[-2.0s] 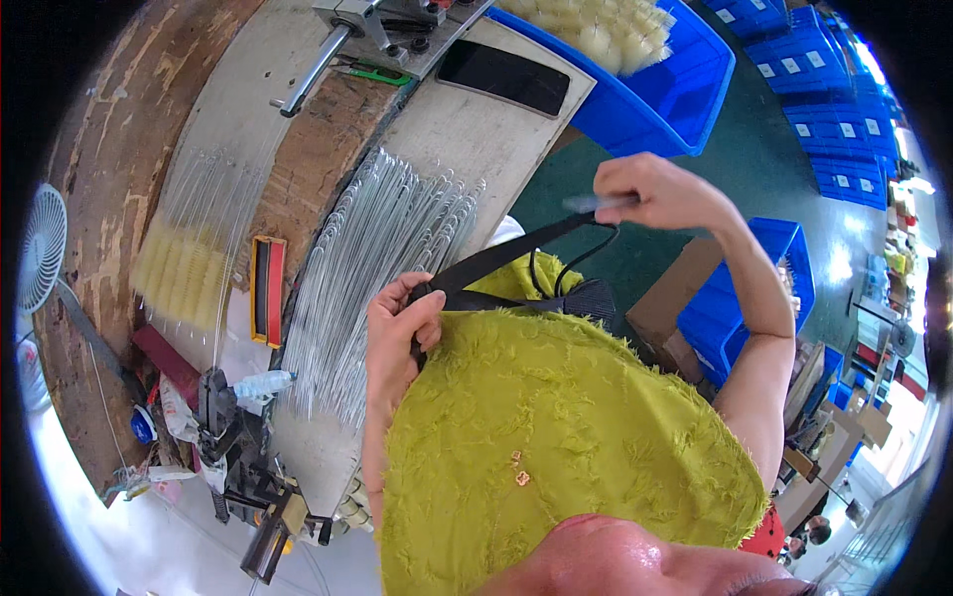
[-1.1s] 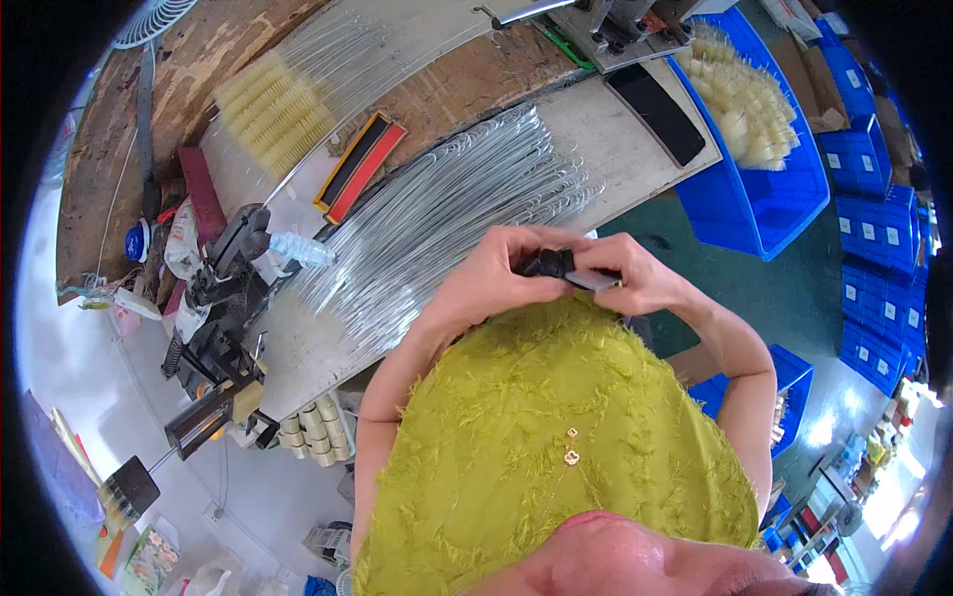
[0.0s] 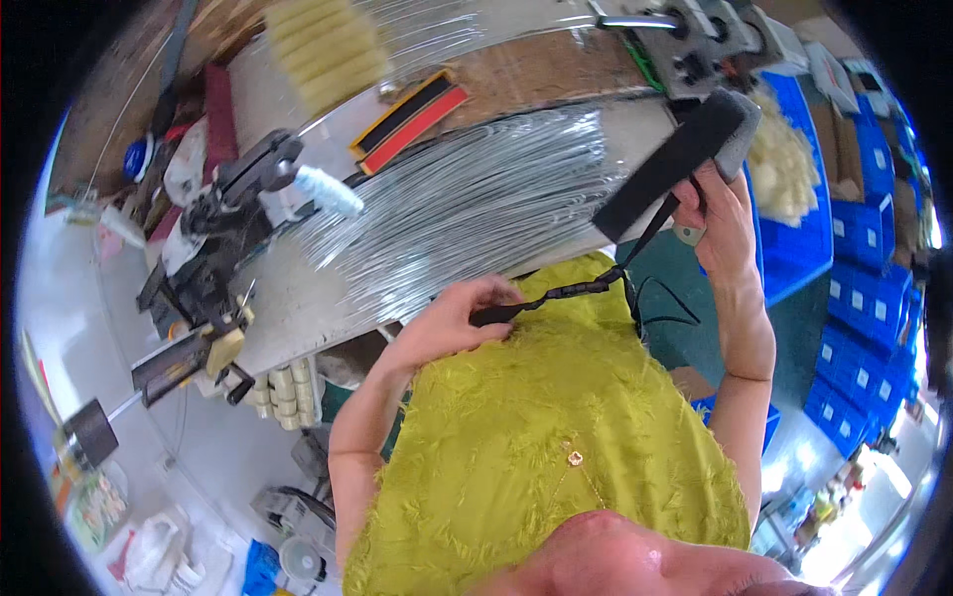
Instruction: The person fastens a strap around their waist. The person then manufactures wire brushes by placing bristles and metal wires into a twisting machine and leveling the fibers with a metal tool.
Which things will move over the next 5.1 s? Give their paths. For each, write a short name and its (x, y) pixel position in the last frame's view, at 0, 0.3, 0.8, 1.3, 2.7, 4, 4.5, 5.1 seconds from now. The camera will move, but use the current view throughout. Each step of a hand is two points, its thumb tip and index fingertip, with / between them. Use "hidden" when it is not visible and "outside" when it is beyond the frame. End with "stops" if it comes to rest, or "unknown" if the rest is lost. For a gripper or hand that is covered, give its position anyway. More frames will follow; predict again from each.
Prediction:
flat metal comb: (737, 146) (620, 101) (656, 149) hidden hidden hidden hidden (477, 241)
left hand: (515, 330)/(521, 300) (472, 340)/(464, 325) (448, 354)/(444, 352) (426, 413)/(432, 398) unknown
right hand: (698, 142)/(677, 148) (585, 129)/(564, 123) (640, 191)/(626, 191) (638, 368)/(640, 362) unknown

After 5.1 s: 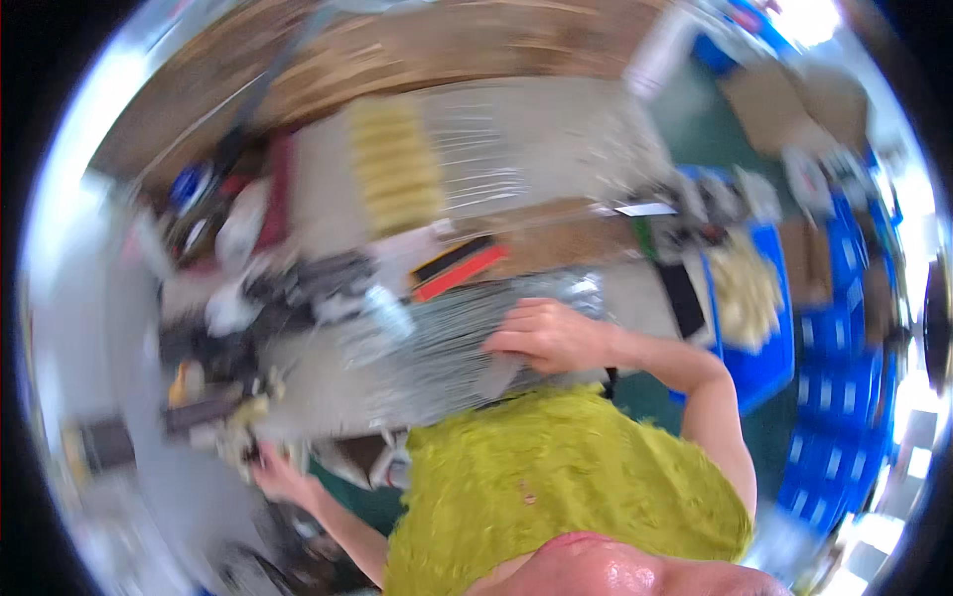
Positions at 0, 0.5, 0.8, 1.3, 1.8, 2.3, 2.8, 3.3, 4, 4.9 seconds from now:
flat metal comb: (502, 374) (514, 363) (521, 357) (533, 347) (518, 311) (480, 267) (615, 300) (571, 196) (479, 204) (433, 268)
red, black and yellow bristle tray: (459, 267) (459, 267) (459, 267) (459, 267) (459, 267) (462, 268) (608, 308) (520, 268) (452, 246) (436, 249)
tuft of cream bristles: hidden hidden hidden hidden (285, 376) (319, 384) (590, 228) (436, 236) (425, 250) (426, 248)
left hand: (260, 443)/(250, 447) (315, 397)/(319, 404) (361, 384)/(364, 387) (322, 391)/(336, 384) (280, 385)/(302, 383) (317, 392)/(329, 405) (586, 238)/(583, 252) (441, 245)/(457, 260) (424, 260)/(443, 273) (437, 284)/(446, 241)
right hand: (511, 356)/(494, 349) (529, 398)/(530, 390) (526, 392)/(524, 382) (547, 335)/(522, 327) (533, 287)/(500, 275) (503, 253)/(494, 230) (654, 315)/(638, 293) (557, 220)/(536, 206) (492, 224)/(470, 214) (486, 258)/(462, 245)

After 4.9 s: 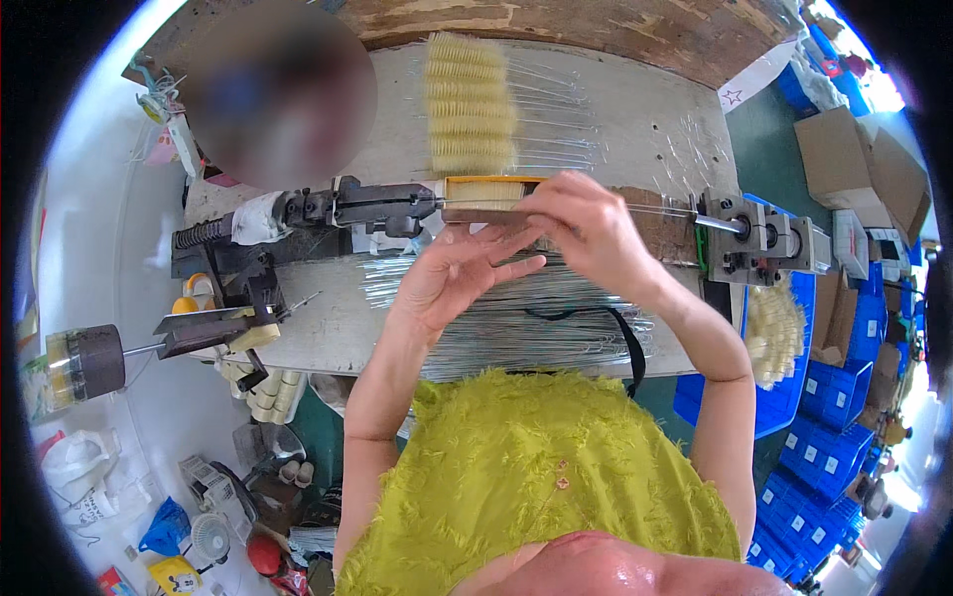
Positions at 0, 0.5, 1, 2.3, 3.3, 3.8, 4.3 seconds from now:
flat metal comb: (488, 218) (523, 198) (527, 195) (674, 197) (566, 201) (600, 205) hidden
red, black and yellow bristle tray: (499, 198) (507, 201) (513, 200) (514, 199) (512, 202) (486, 218) (510, 226)
tuft of cream bristles: (485, 195) (497, 209) (511, 207) (511, 204) (509, 205) (530, 195) (530, 195)
left hand: (491, 235)/(507, 193) (493, 228)/(509, 194) (495, 230)/(501, 186) (489, 230)/(490, 177) (490, 233)/(509, 191) (504, 232)/(514, 210) (231, 376)/(231, 381)
right hand: (547, 221)/(526, 201) (577, 198)/(566, 188) (581, 196)/(568, 185) (694, 246)/(687, 192) (602, 290)/(586, 212) (637, 270)/(632, 204) (631, 314)/(647, 300)

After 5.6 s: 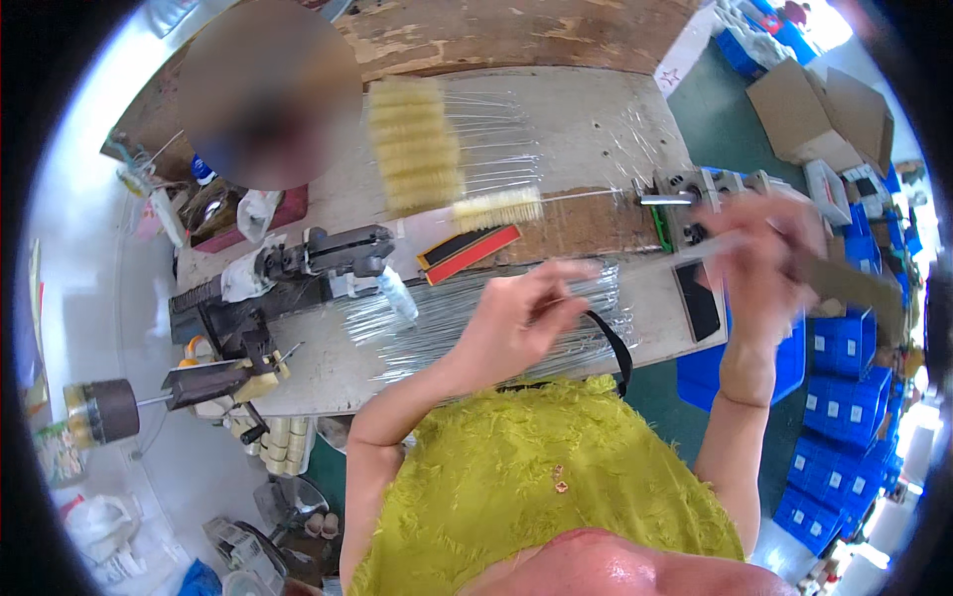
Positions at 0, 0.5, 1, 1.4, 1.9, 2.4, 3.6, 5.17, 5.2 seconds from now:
flat metal comb: (849, 286) (459, 176) (444, 148) (595, 252) (470, 272) (447, 248) (541, 259) (535, 167) (548, 176)
red, black and yellow bristle tray: (469, 250) (469, 250) (469, 250) (469, 250) (469, 250) (469, 250) (516, 239) (489, 213) (481, 213)
machine clamp with pale blue wrapped lever: (396, 294) (396, 294) (396, 294) (403, 293) (411, 292) (335, 294) (394, 274) stops
wire brush stem: (529, 203) (464, 169) (466, 152) hidden hidden hidden hidden hidden hidden
wire brush stem: (670, 259) (313, 206) (474, 170) (586, 200) (554, 208) (536, 204) (522, 207) stops
tuft of cream bristles: (496, 207) (428, 183) (433, 152) hidden hidden hidden hidden hidden hidden
tuft of cream bristles: hidden hidden hidden hidden hidden hidden (340, 344) (461, 220) (456, 221)
left hand: (589, 319)/(587, 281) (346, 304)/(383, 276) (404, 264)/(411, 255) (524, 206)/(531, 203) (407, 254)/(420, 225) (341, 301)/(380, 297) (348, 353)/(349, 370) (474, 232)/(497, 210) (473, 232)/(495, 207)
right hand: (738, 220)/(733, 205) (469, 177)/(450, 137) (455, 164)/(431, 116) (626, 234)/(603, 201) (501, 238)/(473, 214) (465, 232)/(438, 223) (573, 240)/(561, 220) (547, 189)/(526, 176) (557, 181)/(537, 167)

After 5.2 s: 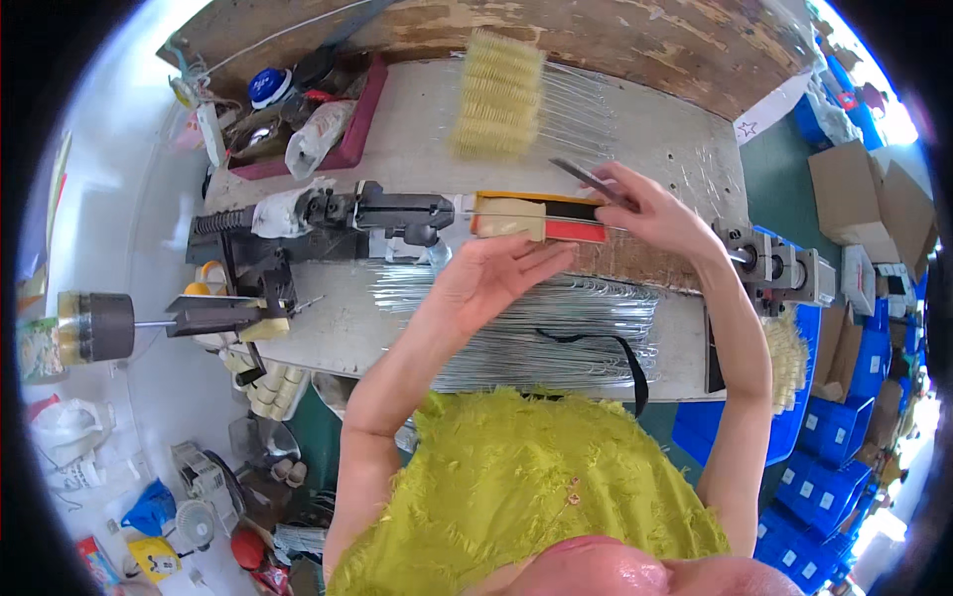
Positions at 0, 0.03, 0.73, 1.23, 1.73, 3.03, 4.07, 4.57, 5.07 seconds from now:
flat metal comb: (593, 182) (604, 194) (511, 205) (523, 214) (523, 215) (579, 223) (649, 312) (678, 305) (844, 334)
red, black and yellow bristle tray: (539, 218) (532, 217) (523, 218) (526, 220) (528, 222) (526, 228) (511, 235) stops
machine clamp with pale blue wrapped lever: (439, 255) (439, 255) (439, 255) (439, 255) (439, 255) (439, 255) (439, 255) (385, 250) (426, 287)
tuft of cream bristles: (509, 219) (505, 219) (509, 223) (515, 228) (526, 231) (524, 230) (545, 219) stops
left hand: (522, 235)/(547, 216) (521, 234)/(545, 213) (520, 258)/(526, 208) (520, 255)/(528, 206) (522, 255)/(523, 201) (513, 253)/(536, 219) (272, 367)/(266, 365) (345, 261)/(348, 299) (595, 346)/(595, 296)
right hand: (600, 207)/(582, 188) (612, 201)/(595, 182) (564, 208)/(554, 196) (577, 215)/(565, 203) (575, 216)/(566, 205) (617, 307)/(592, 232) (634, 312)/(648, 317) (656, 309)/(652, 317) (784, 293)/(775, 259)

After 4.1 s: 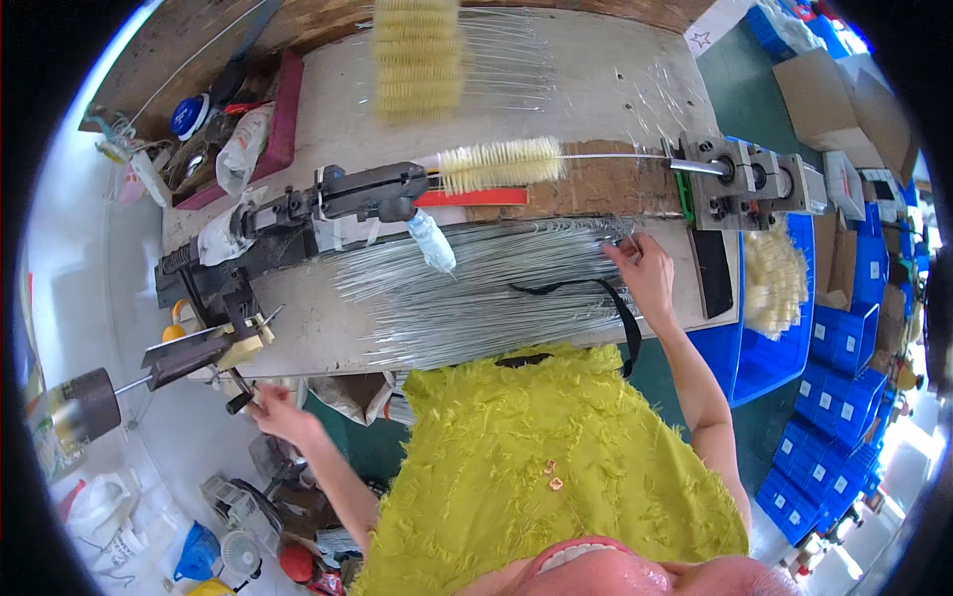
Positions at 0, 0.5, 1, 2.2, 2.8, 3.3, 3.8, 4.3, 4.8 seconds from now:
flat metal comb: (628, 247) (659, 235) (849, 254) (626, 198) (475, 227) (450, 201) (437, 208) (555, 281) (510, 189)
machine clamp with pale blue wrapped lever: (430, 241) (323, 242) (370, 270) hidden (370, 280) (328, 271) (392, 239) (397, 249) (397, 249)
wire brush stem: hidden hidden (639, 232) (573, 166) (482, 163) (549, 172) (540, 158) (542, 167) (542, 167)
tuft of cream bristles: hidden hidden hidden hidden hidden hidden hidden (276, 317) (489, 229)
left hand: (261, 381)/(256, 380) (285, 265)/(294, 303) (562, 298)/(554, 242) (506, 186)/(523, 173) (390, 230)/(382, 210) (361, 255)/(401, 265) (440, 225)/(439, 227) (274, 325)/(295, 322) (477, 252)/(468, 282)
right hand: (613, 250)/(629, 252) (636, 242)/(633, 252) (773, 210)/(756, 172) (648, 178)/(638, 144) (502, 190)/(454, 171) (471, 189)/(430, 176) (462, 195)/(420, 180) (557, 249)/(525, 238) (552, 193)/(540, 160)

